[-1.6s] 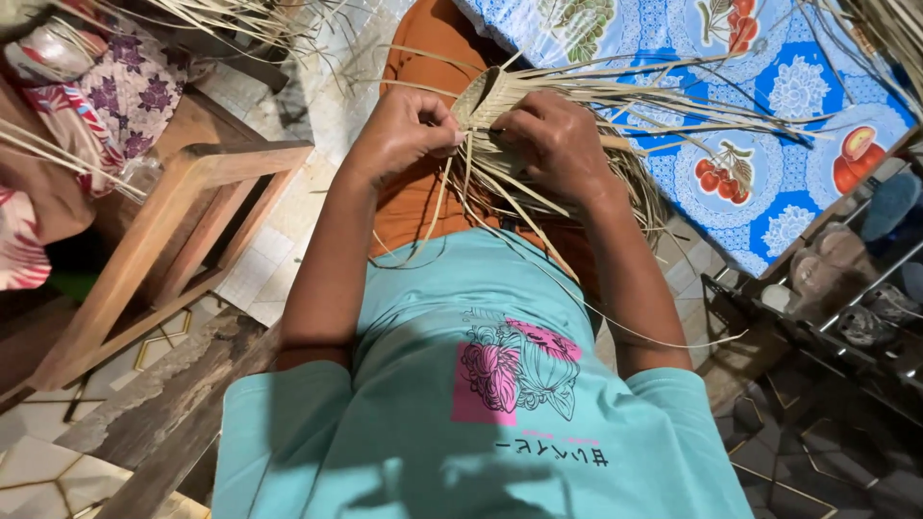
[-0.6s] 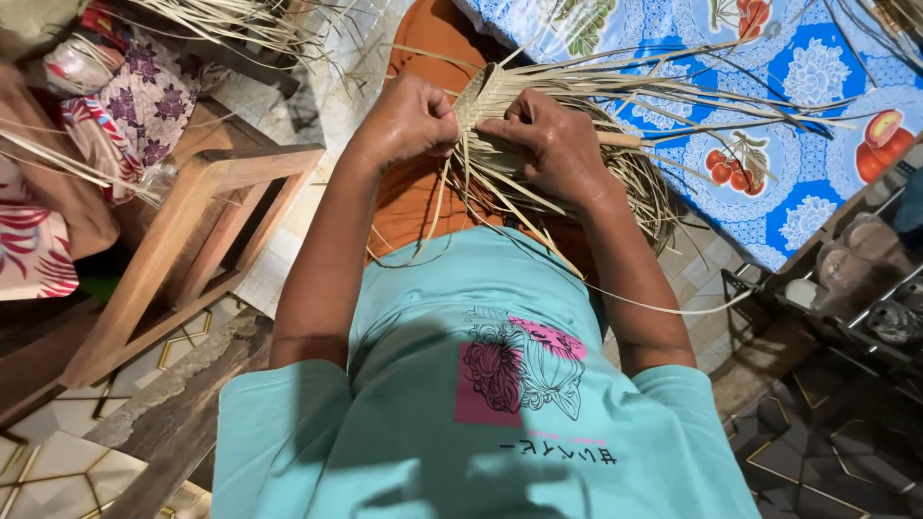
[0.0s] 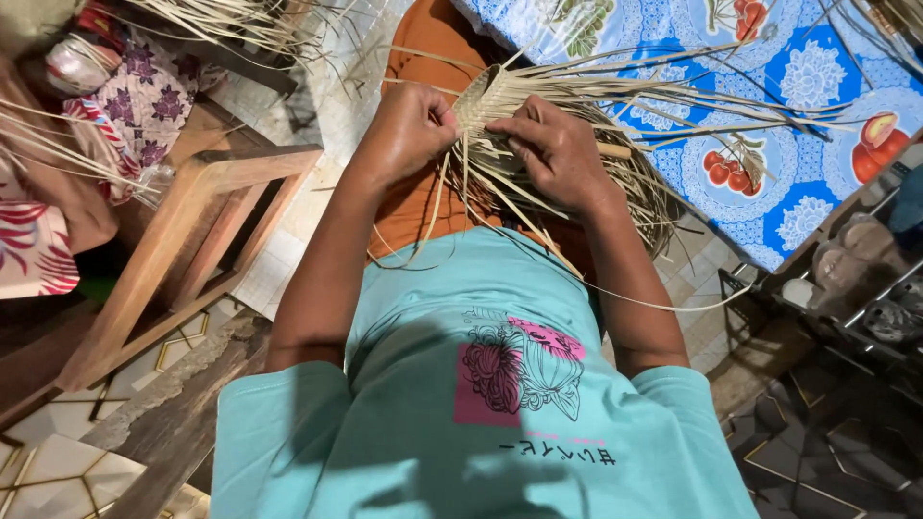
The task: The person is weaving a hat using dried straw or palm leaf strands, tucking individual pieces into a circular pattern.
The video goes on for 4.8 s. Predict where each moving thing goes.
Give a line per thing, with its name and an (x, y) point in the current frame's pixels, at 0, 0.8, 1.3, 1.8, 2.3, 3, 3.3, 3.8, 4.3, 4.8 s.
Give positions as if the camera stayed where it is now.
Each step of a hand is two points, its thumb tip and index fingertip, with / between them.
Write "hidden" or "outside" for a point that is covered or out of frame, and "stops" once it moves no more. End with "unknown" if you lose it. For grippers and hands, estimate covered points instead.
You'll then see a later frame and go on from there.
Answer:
partly woven straw hat: (508, 111) (527, 115) (529, 114) (528, 115) (522, 117) (521, 112) (520, 114) (521, 111) stops
wooden-handled weaving tool: (613, 150) hidden hidden hidden (695, 204) (640, 150) (661, 151) (718, 169) (636, 177) (627, 174)
left hand: (451, 134)/(451, 138) (479, 138)/(478, 134) (484, 146)/(485, 144) (492, 149)/(492, 149) (473, 134)/(472, 136) (483, 135)/(479, 142) (484, 145)/(476, 148) (483, 135)/(476, 140) (472, 150)/(486, 122) (486, 158)/(490, 144)
right hand: (516, 141)/(491, 128) (513, 162)/(508, 161) (509, 154)/(517, 151) (497, 158)/(507, 154) (614, 145)/(613, 145) (527, 155)/(537, 154) (549, 146)/(556, 147) (585, 106)/(598, 94) (529, 139)/(541, 126) (520, 145)/(528, 144)

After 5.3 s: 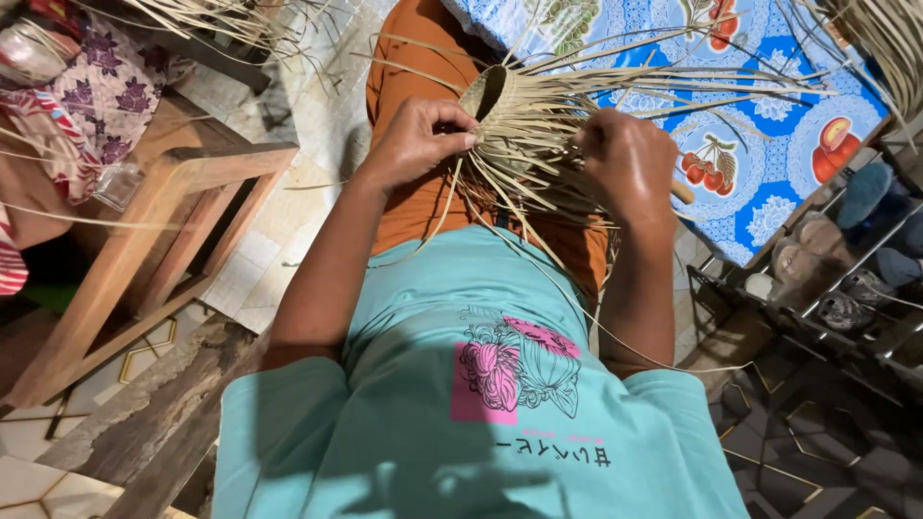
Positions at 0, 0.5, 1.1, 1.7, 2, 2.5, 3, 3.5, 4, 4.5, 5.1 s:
wooden-handled weaving tool: (681, 190) (632, 174) (618, 163) (628, 162) (629, 163) (694, 186) (642, 185) (642, 187) (635, 163) (633, 144) (625, 120)
left hand: (474, 149)/(479, 137) (476, 152)/(481, 131) (487, 151)/(485, 137) (497, 148)/(491, 141) (502, 138)/(488, 147) (482, 124)/(482, 135) stops
right hand: (589, 149)/(588, 142) (517, 150)/(522, 142) (512, 142)/(518, 141) (528, 144)/(529, 140) (526, 144)/(530, 141) (577, 93)/(584, 91) (532, 146)/(513, 152) (528, 145)/(508, 152) (517, 145)/(505, 146) (514, 146)/(509, 140) (499, 144)/(503, 140)

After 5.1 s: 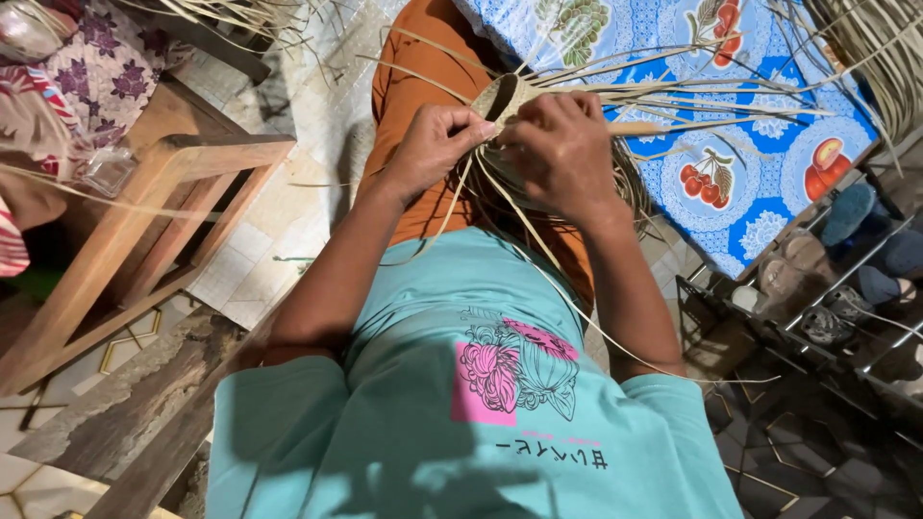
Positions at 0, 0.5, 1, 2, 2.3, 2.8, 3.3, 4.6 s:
partly woven straw hat: (522, 108) (525, 107) (522, 129) (519, 130) (528, 118) (528, 118) (532, 130) (542, 110)
wooden-handled weaving tool: (632, 128) (613, 133) (628, 147) (632, 145) (633, 145) (632, 150) hidden (633, 137)
left hand: (491, 131)/(491, 142) (490, 136)/(492, 140) (475, 107)/(497, 117) (465, 49)/(477, 99) (500, 148)/(489, 146) (519, 141)/(509, 133) (511, 149)/(507, 161) (509, 151)/(507, 144)
right hand: (505, 146)/(510, 142) (489, 158)/(508, 171) (537, 143)/(535, 156) (553, 130)/(550, 134) (526, 143)/(523, 145) (528, 145)/(525, 146) (558, 151)/(554, 159) (528, 143)/(529, 151)

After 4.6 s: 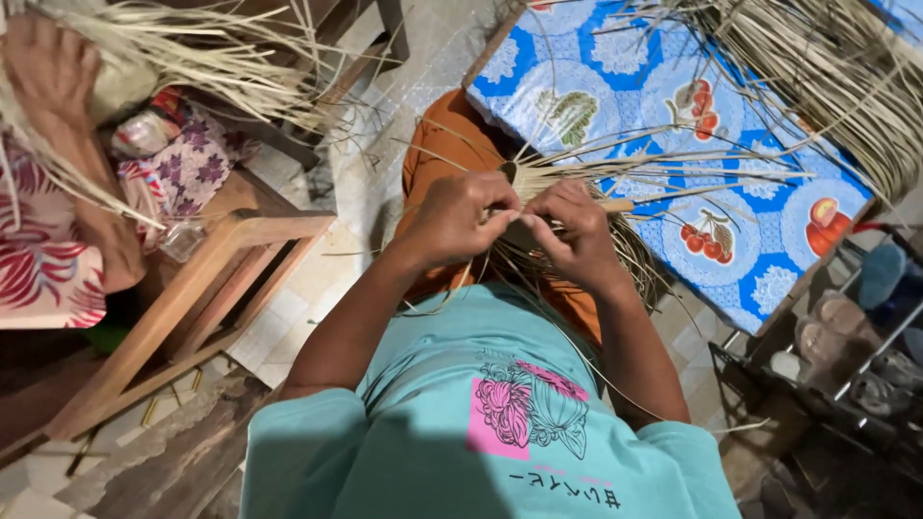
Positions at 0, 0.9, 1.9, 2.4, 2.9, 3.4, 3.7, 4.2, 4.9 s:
partly woven straw hat: (537, 187) (554, 203) (560, 194) (526, 187) (522, 181) stops
wooden-handled weaving tool: (616, 206) (623, 225) (625, 211) (620, 196) (614, 210) (616, 210) (620, 211) stops
left hand: (511, 221)/(509, 216) (524, 233)/(516, 229) (542, 237)/(537, 239) (473, 199)/(471, 199) (482, 202)/(471, 206) (482, 196)/(477, 199) stops
right hand: (527, 214)/(528, 221) (524, 236)/(531, 235) (541, 242)/(540, 253) (541, 213)/(538, 207) (525, 208)/(514, 196) (523, 202)/(513, 194) (525, 206)/(510, 195) (535, 206)/(511, 196) (544, 207)/(514, 195)

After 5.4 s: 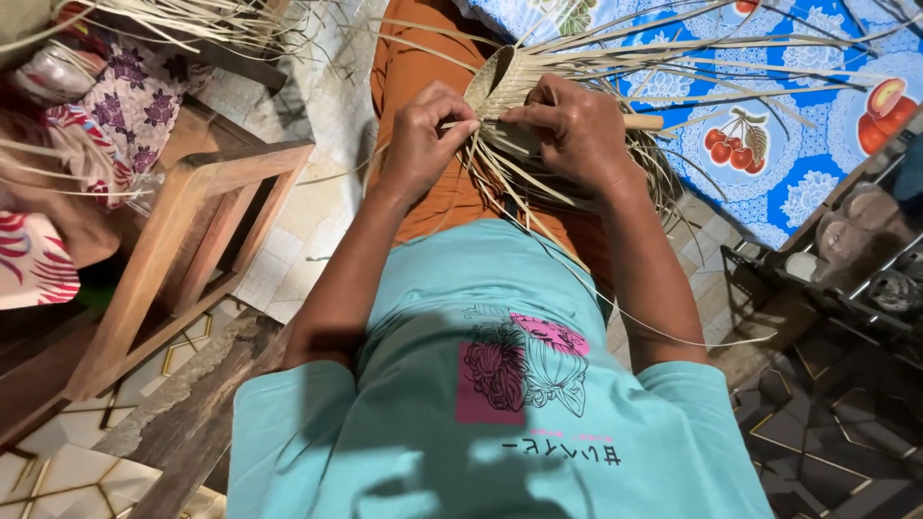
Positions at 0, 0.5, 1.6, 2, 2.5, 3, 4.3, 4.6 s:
wooden-handled weaving tool: (642, 123) (641, 124) (646, 125) (650, 128) (651, 124) (654, 126) hidden (679, 170)
right hand: (535, 121)/(509, 118) (538, 126)/(507, 119) (535, 125)/(511, 119) (541, 121)/(510, 117) (546, 130)/(510, 119) (549, 129)/(512, 118) (503, 132)/(513, 136) (588, 135)/(587, 129)

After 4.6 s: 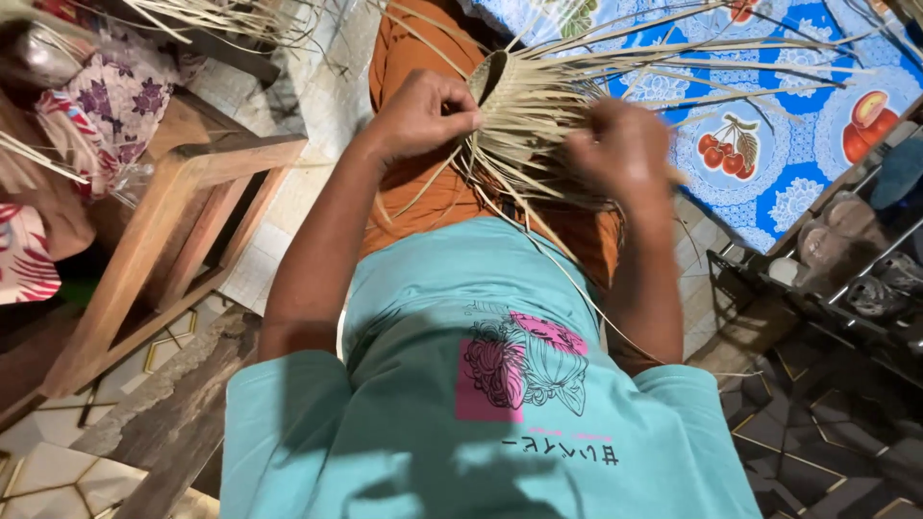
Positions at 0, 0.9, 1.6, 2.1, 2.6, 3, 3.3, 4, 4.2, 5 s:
partly woven straw hat: (519, 104) (521, 102) (518, 107) (514, 109) (516, 101) (516, 111) (515, 111) (521, 117) (520, 115) (524, 79)
wooden-handled weaving tool: (674, 176) (629, 161) (651, 143) (727, 163) (618, 139) (663, 143) (673, 144) (666, 145) (681, 145) (630, 196)
left hand: (478, 124)/(473, 130) (481, 134)/(480, 141) (480, 134)/(478, 138) (471, 133)/(469, 139) (476, 137)/(480, 144) (476, 133)/(475, 140) (475, 131)/(473, 142) (484, 152)/(478, 150) (486, 142)/(475, 147) (466, 69)/(470, 68)
right hand: (586, 139)/(584, 133) (517, 151)/(519, 144) (522, 142)/(543, 141) (601, 132)/(611, 133) (496, 149)/(509, 139) (547, 138)/(560, 138) (558, 133)/(575, 139) (562, 131)/(568, 134) (568, 125)/(576, 129) (524, 112)/(515, 104)

